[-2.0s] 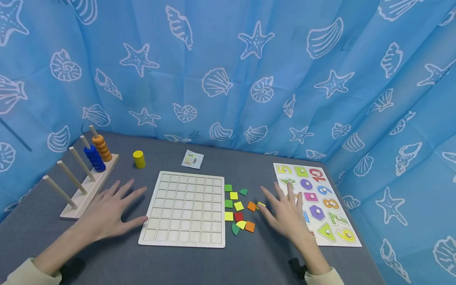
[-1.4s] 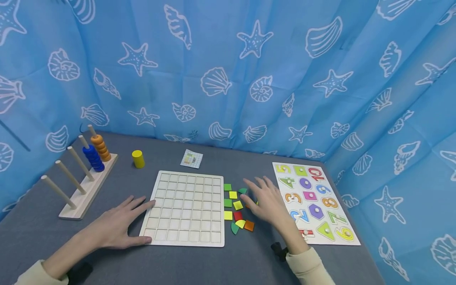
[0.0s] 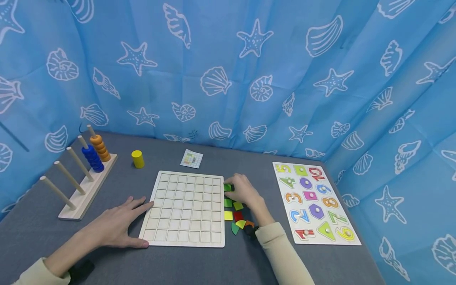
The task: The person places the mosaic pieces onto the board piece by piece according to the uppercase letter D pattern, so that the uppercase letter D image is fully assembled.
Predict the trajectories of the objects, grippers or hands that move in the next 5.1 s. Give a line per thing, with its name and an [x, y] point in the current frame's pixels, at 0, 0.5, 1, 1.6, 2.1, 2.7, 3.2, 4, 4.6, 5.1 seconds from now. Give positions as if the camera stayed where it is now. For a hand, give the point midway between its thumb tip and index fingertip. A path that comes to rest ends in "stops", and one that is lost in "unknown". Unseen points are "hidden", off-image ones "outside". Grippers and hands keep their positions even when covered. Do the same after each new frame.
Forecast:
green square tile: [227, 188] [228, 187] [228, 185] [218, 183] [200, 182] [176, 184] [172, 185] stops
right hand: [228, 189] [227, 188] [228, 186] [218, 184] [200, 183] [177, 183] [172, 186] [175, 186] stops

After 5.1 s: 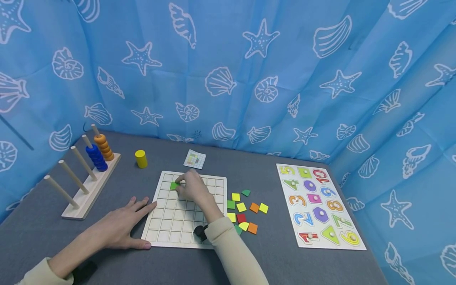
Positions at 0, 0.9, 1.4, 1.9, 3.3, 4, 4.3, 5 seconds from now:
green square tile: [232, 204] [232, 204] [232, 204] [232, 204] [231, 204] [226, 201] [223, 200] [207, 192]
right hand: [180, 185] [192, 192] [214, 198] [232, 204] [232, 206] [227, 203] [223, 202] [208, 194]

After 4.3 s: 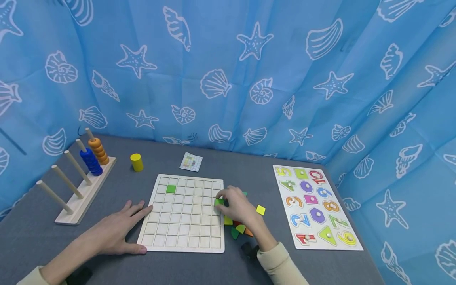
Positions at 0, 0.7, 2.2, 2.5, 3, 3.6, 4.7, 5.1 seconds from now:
green square tile: [219, 202] [204, 195] [181, 189] stops
right hand: [219, 204] [204, 196] [181, 191] [180, 192] [181, 192] [199, 186] [242, 191] [244, 197]

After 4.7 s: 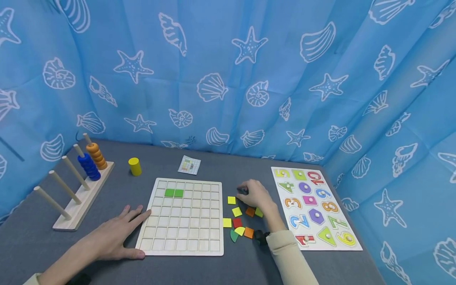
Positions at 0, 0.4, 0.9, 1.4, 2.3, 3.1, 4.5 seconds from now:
dark green quarter-circle tile: [241, 197] [241, 197] [239, 198] [239, 199] [229, 196] [199, 197] [193, 201]
right hand: [241, 193] [242, 199] [240, 200] [241, 202] [232, 197] [202, 199] [195, 203]

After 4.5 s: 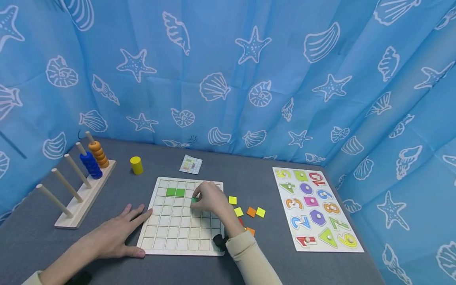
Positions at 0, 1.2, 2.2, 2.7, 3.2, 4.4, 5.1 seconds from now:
yellow square tile: [233, 200] [233, 200] [232, 199] [232, 200] [231, 200] [218, 195] [206, 193]
right hand: [196, 203] [198, 203] [232, 202] [233, 202] [232, 202] [219, 197] [206, 195]

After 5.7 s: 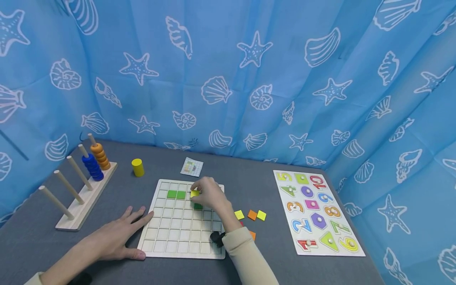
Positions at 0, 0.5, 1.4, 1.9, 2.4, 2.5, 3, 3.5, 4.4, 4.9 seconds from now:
right hand: [195, 194] [191, 196] [193, 198] [208, 200] [226, 214] [230, 217] [240, 226] [242, 227] [239, 229] [238, 229]

